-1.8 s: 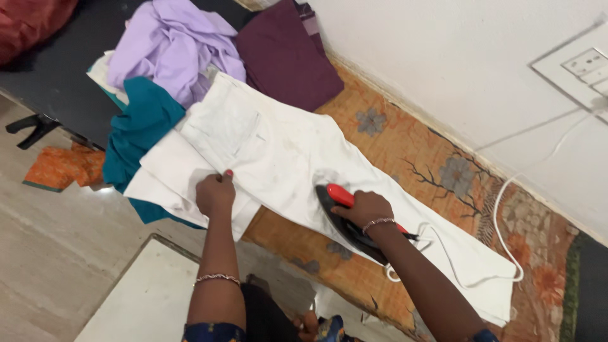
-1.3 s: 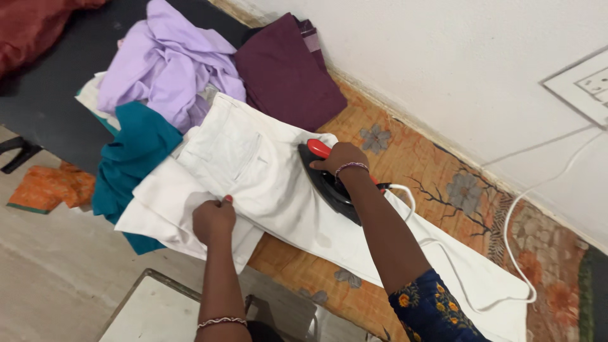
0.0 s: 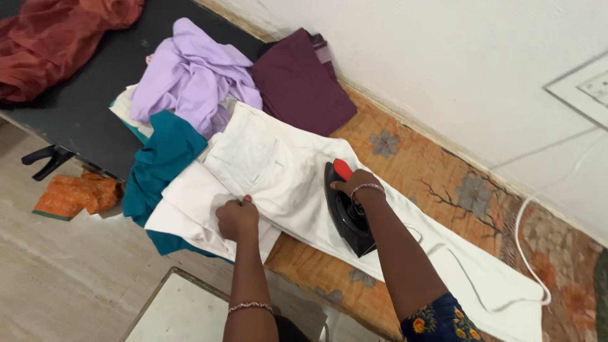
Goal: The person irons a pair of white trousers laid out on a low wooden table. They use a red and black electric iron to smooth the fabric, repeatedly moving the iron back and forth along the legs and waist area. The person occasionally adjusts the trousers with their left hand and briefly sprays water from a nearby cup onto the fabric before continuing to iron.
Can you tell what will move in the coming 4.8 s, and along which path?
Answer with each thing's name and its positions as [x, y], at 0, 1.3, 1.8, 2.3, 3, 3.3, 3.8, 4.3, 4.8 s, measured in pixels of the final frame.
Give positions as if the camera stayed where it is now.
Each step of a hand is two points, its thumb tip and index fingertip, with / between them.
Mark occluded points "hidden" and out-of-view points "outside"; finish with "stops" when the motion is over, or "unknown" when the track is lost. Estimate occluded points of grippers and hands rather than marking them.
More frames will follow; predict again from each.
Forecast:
red and black electric iron: [350, 207] [332, 189] [359, 234] [311, 193] [315, 173] [341, 193] [399, 259] [468, 324] outside
white trousers: [323, 199] [319, 208] [339, 207] stops
left hand: [247, 196]/[243, 206] [249, 191]/[239, 202] [259, 184]/[225, 168] [288, 217]/[241, 171] [286, 221]/[237, 175] [286, 221]/[238, 175] [283, 220]/[233, 177] [276, 230]/[248, 196] [351, 252]/[339, 257]
right hand: [332, 187]/[354, 189] [322, 161]/[339, 156] [344, 215]/[356, 194] [301, 184]/[315, 162] [294, 165]/[303, 144] [322, 184]/[332, 163] [382, 248]/[394, 229] [444, 304]/[457, 284] outside

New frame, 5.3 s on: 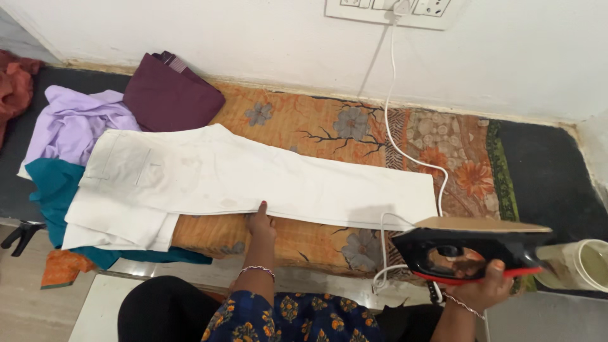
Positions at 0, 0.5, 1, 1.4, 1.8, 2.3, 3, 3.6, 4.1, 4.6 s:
red and black electric iron: [467, 253] [487, 248] [485, 256] [483, 258] [490, 266] [495, 256] [334, 172] [271, 173] [299, 181] [236, 154]
white trousers: [247, 178] [253, 174] [275, 120] [323, 78] [342, 94] [280, 169] stops
left hand: [261, 200]/[262, 205] [267, 191]/[266, 189] [247, 81]/[252, 78] outside outside [214, 214]/[209, 220] [227, 198]/[216, 183] [206, 199]/[206, 184] stops
right hand: [499, 263]/[480, 263] [517, 262]/[501, 242] [518, 266]/[518, 259] [520, 267]/[515, 259] [524, 273]/[518, 265] [533, 268]/[529, 255] [315, 177]/[327, 156] [249, 181]/[261, 166] [276, 190]/[291, 178] [212, 155]/[226, 143]

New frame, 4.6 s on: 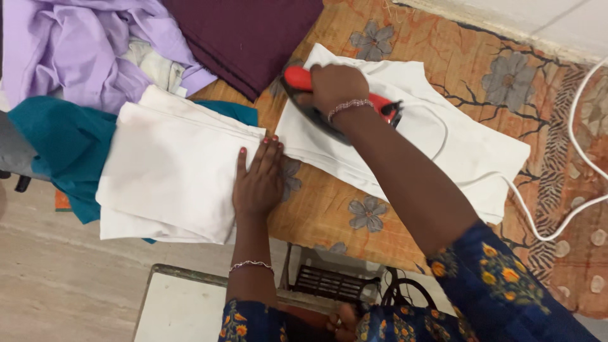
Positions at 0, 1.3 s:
red and black electric iron: [337, 105] [505, 180]
right hand: [298, 101]/[320, 79] [481, 155]/[514, 147]

